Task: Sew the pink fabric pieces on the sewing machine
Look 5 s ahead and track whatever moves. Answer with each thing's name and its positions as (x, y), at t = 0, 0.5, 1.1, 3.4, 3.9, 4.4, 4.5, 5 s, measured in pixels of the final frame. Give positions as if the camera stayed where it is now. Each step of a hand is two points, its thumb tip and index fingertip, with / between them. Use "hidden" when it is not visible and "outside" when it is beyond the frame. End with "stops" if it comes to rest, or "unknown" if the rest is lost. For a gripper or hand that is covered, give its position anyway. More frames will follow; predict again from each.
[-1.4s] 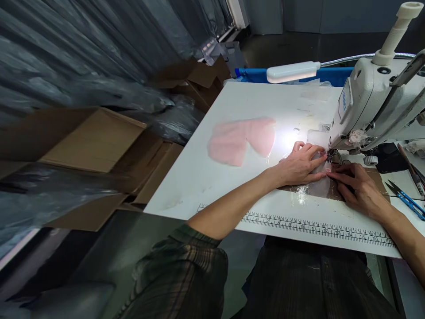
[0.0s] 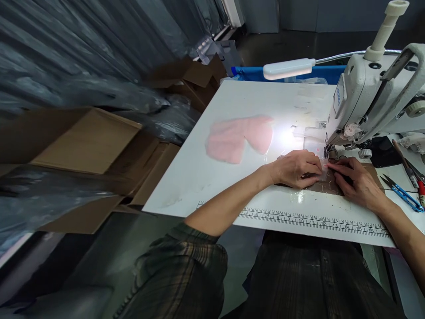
sheer pale pink fabric piece: (321, 169) (323, 167) (322, 167) (314, 154) (312, 144) (317, 114) hidden hidden
left hand: (318, 176)/(319, 180) (321, 171)/(322, 173) (319, 178)/(319, 180) (319, 173)/(322, 155) (318, 159)/(320, 129) (324, 106)/(319, 117) (321, 106)/(320, 105) (305, 127)/(307, 127)
right hand: (336, 174)/(324, 165) (338, 172)/(328, 168) (337, 175)/(324, 166) (340, 156)/(341, 166) (343, 162)/(341, 161) (342, 162)/(336, 161) stops

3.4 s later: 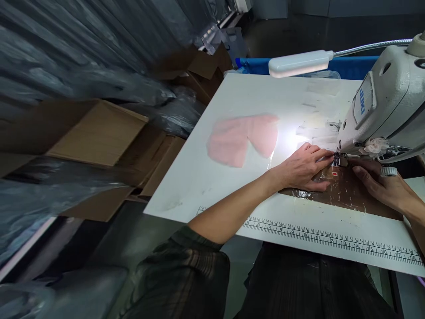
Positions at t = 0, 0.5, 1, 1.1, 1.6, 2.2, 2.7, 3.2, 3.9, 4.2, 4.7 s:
sheer pale pink fabric piece: (324, 159) (322, 149) (329, 114) hidden hidden hidden hidden hidden hidden hidden hidden
sheer pale pink fabric piece: hidden hidden hidden hidden hidden hidden hidden (265, 138) (324, 195) (327, 191) (338, 215)
left hand: (328, 182)/(332, 161) (328, 166)/(333, 133) (337, 105)/(330, 117) (334, 105)/(332, 103) (315, 129)/(316, 127) (306, 119)/(306, 122) (276, 115)/(278, 108) (259, 137)/(252, 143) (328, 231)/(327, 226) (312, 171)/(309, 164) (338, 231)/(336, 229)
right hand: (354, 166)/(353, 175) (356, 170)/(353, 167) (355, 170)/(348, 167) (355, 171)/(345, 166) (355, 172)/(346, 164) (354, 172)/(345, 163) (353, 174)/(346, 164) (353, 177)/(347, 163) (354, 174)/(348, 171) (353, 174)/(346, 177) (339, 217)/(322, 195)

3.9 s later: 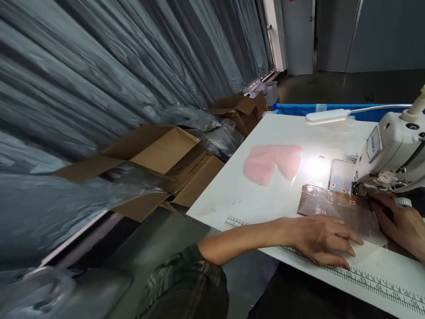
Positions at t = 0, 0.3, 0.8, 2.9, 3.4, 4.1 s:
sheer pale pink fabric piece: (342, 222) (345, 217) (356, 240) (345, 204) (354, 214) (339, 207)
left hand: (347, 261)/(346, 255) (330, 195)/(328, 189) (357, 254)/(354, 253) (348, 166)/(350, 169) (340, 218)/(349, 203) (338, 208)/(331, 180)
right hand: (372, 204)/(367, 201) (371, 203)/(364, 207) (358, 244)/(340, 220) (367, 212)/(377, 215) (375, 205)/(390, 215) (365, 206)/(355, 198)

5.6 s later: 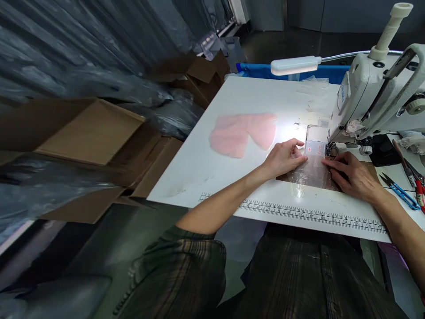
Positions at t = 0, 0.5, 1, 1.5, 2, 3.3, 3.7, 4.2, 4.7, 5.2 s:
left hand: (305, 158)/(304, 147) (307, 161)/(304, 148) (307, 159)/(303, 148) (306, 159)/(303, 148) (314, 156)/(310, 155) (320, 162)/(327, 154) (320, 163)/(327, 154) (322, 162)/(325, 153) (319, 171)/(320, 167) (322, 163)/(322, 155)
right hand: (332, 170)/(320, 162) (335, 168)/(324, 162) (332, 170)/(322, 166) (335, 176)/(322, 174) (334, 176)/(322, 174) (331, 173)/(321, 167) (332, 172)/(322, 167) (333, 172)/(321, 168) (333, 171)/(321, 166) (332, 171)/(321, 162)

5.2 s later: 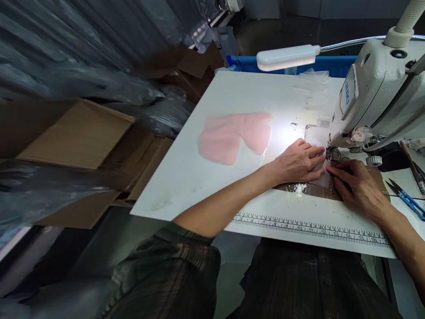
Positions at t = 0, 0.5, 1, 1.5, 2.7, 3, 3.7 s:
sheer pale pink fabric piece: (321, 175) (323, 168) (323, 168) (323, 169) (320, 161) (320, 159) (317, 153)
left hand: (323, 169)/(323, 159) (323, 162)/(322, 154) (318, 176)/(319, 178) (315, 179)/(317, 180) (315, 175)/(322, 170) (316, 174)/(322, 165) (318, 169)/(322, 157)
right hand: (334, 178)/(322, 168) (346, 168)/(336, 161) (346, 168)/(336, 163) (337, 168)/(333, 165) (335, 174)/(325, 165) (338, 173)/(327, 164) (348, 154)/(348, 164)

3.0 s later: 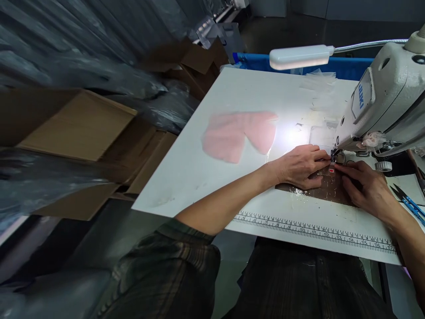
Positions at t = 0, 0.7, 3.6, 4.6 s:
sheer pale pink fabric piece: (325, 161) (322, 155) (310, 112) (316, 113)
left hand: (321, 176)/(327, 168) (323, 171)/(327, 159) (307, 112)/(302, 120) (319, 114)/(317, 98)
right hand: (343, 176)/(332, 167) (354, 157)/(353, 167) unknown

